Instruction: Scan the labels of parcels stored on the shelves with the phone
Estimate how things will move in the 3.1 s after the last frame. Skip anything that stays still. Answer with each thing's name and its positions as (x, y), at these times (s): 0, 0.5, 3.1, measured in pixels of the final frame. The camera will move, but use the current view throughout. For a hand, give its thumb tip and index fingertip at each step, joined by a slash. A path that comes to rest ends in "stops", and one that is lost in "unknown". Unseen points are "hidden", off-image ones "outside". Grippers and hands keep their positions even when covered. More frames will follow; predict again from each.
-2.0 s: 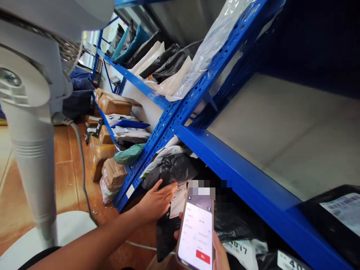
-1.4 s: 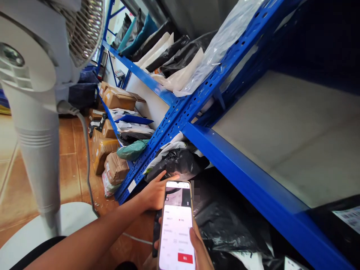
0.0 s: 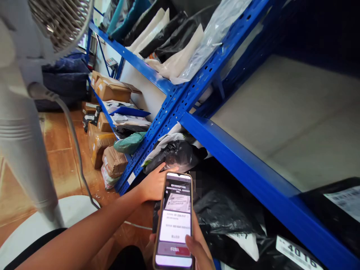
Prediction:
black plastic parcel with white label: (157, 216) hidden (178, 190)
right hand: (184, 231)/(184, 205) (176, 219)/(173, 208) unknown

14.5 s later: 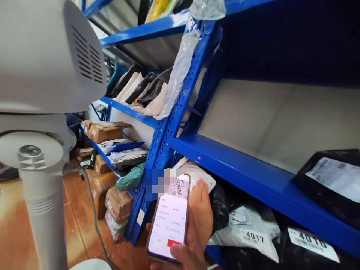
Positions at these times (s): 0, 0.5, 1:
smartphone: (170, 218) (171, 228) (169, 229)
right hand: (172, 246)/(182, 204) (181, 231)/(182, 196) (169, 247)/(171, 211)

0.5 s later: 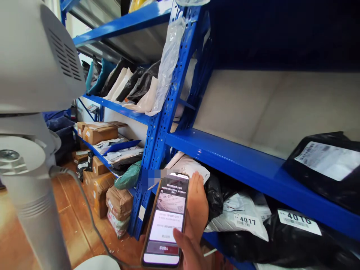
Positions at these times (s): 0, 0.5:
right hand: (175, 222)/(177, 189) (164, 237)/(167, 204)

